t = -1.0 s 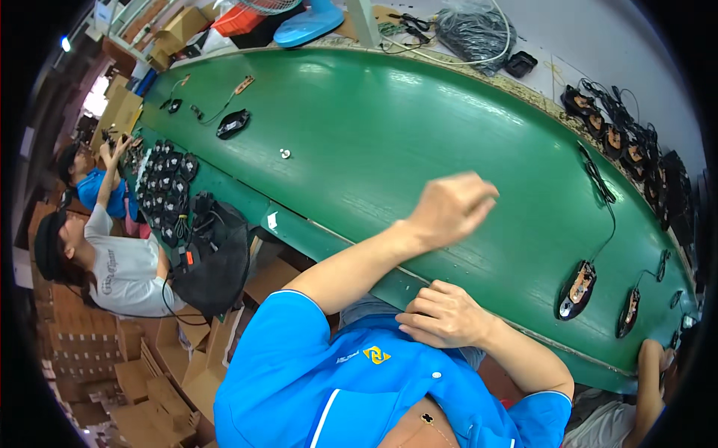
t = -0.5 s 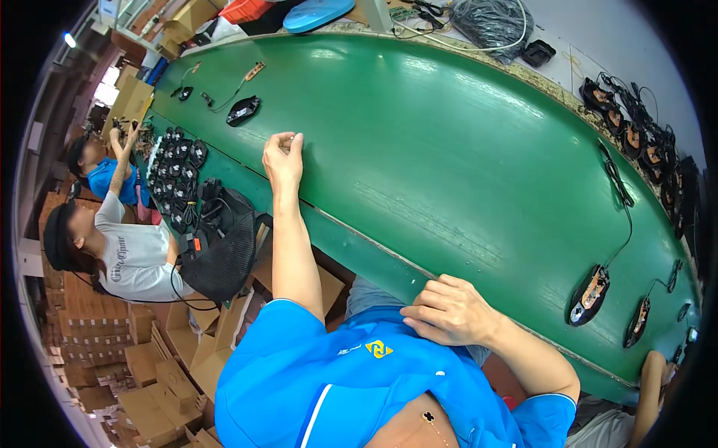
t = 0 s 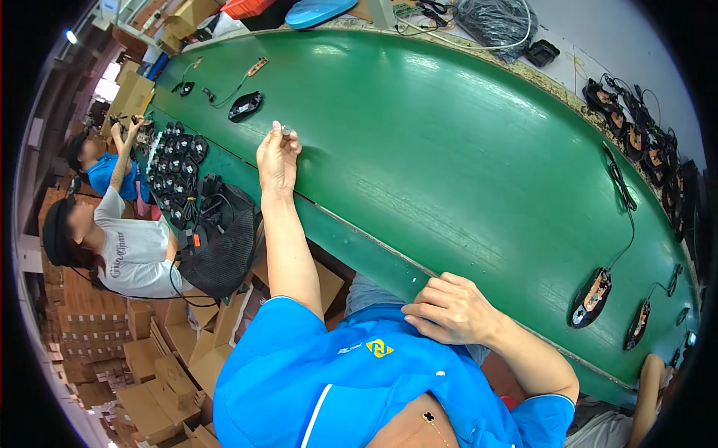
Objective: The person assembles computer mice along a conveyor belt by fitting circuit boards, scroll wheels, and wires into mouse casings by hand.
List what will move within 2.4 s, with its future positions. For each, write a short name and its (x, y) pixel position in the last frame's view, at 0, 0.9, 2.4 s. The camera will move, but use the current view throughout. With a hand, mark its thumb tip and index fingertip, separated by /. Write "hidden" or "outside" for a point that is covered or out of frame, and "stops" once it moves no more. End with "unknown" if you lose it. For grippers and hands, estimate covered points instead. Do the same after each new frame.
small white scroll wheel: (285, 130) (339, 66) hidden
left hand: (274, 125)/(283, 129) (332, 59)/(332, 70) (509, 270)/(518, 266)

